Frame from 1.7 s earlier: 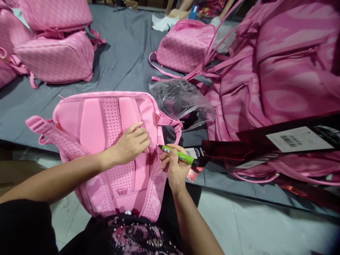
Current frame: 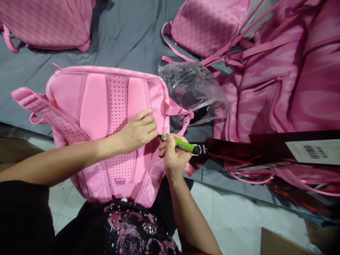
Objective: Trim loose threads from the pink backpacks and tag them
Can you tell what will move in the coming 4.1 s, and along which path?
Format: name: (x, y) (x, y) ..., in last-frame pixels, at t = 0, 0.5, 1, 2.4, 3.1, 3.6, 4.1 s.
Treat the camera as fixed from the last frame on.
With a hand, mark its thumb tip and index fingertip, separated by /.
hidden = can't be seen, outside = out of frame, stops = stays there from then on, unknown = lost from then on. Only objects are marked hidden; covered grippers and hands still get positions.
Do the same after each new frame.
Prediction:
pink backpack with padded mesh back: (112, 132) outside (136, 220) (153, 176) (158, 172) (157, 167) (158, 165)
green and black pen-shaped lighter: (180, 144) (149, 216) (186, 204) (179, 160) (192, 169) (190, 164) (203, 167)
left hand: (192, 130)/(187, 132) (165, 164)/(154, 163) (210, 171)/(202, 166) (209, 136)/(226, 113) (212, 133)/(221, 115) (210, 133)/(228, 112) (215, 139)/(248, 128)
right hand: (206, 133)/(204, 135) (198, 201)/(201, 174) (235, 191)/(234, 189) (214, 161)/(206, 156) (221, 165)/(214, 155) (219, 163)/(212, 155) (232, 168)/(225, 157)

